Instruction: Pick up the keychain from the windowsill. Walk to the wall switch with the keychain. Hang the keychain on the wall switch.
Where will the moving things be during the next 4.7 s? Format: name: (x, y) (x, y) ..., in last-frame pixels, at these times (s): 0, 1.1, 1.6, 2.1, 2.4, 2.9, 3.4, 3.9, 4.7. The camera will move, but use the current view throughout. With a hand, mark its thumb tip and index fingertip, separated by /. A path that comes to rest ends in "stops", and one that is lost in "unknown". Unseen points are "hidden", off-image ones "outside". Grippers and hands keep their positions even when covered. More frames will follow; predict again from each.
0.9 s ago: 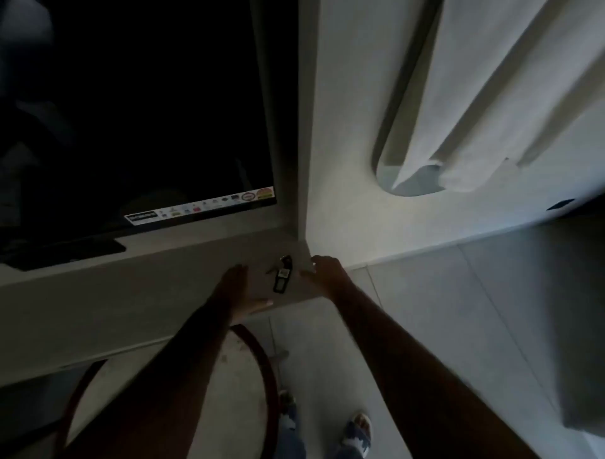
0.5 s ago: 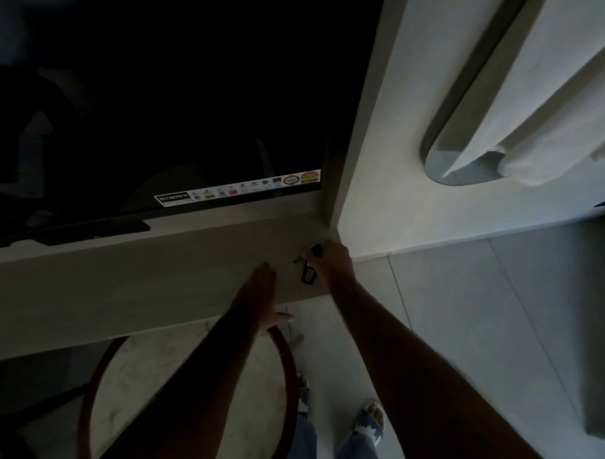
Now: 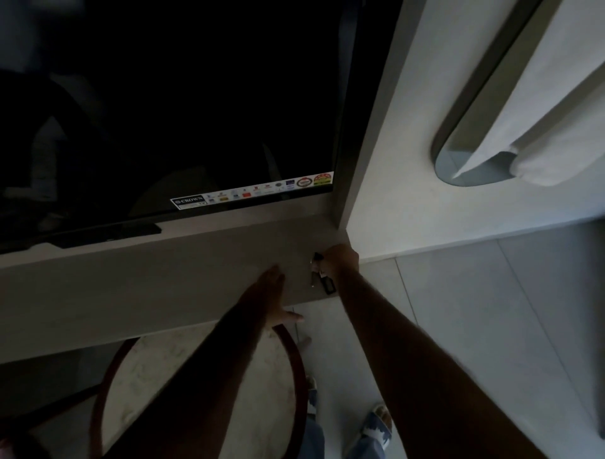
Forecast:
keychain with black tag and metal key: (321, 272) outside hidden hidden hidden hidden hidden hidden hidden
left hand: (303, 315)/(281, 266) outside outside unknown
right hand: (314, 261)/(323, 261) outside unknown

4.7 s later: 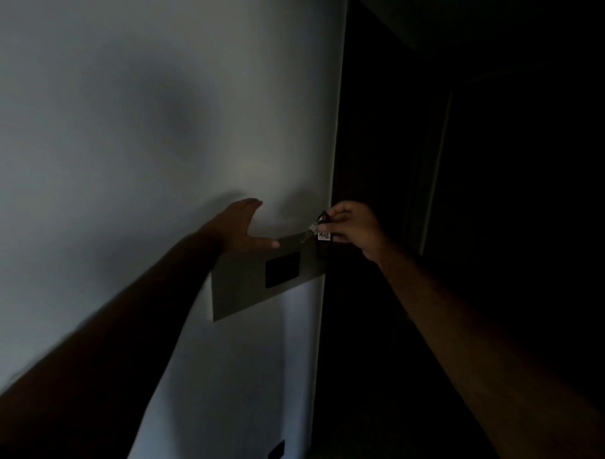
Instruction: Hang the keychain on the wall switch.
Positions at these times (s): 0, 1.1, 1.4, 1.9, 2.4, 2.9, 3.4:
keychain with black tag and metal key: (323, 236) (321, 220) (311, 217) (304, 236) (300, 247) (296, 254) (303, 253)
left hand: (276, 246)/(257, 200) (294, 226)/(275, 191) (282, 220)/(264, 184) (279, 214)/(255, 182) (275, 214)/(252, 185) stops
right hand: (320, 230)/(326, 216) (313, 220)/(318, 210) (302, 218)/(305, 206) (296, 237)/(294, 227) (292, 252)/(293, 239) (292, 253)/(286, 243) (305, 238)/(299, 225)

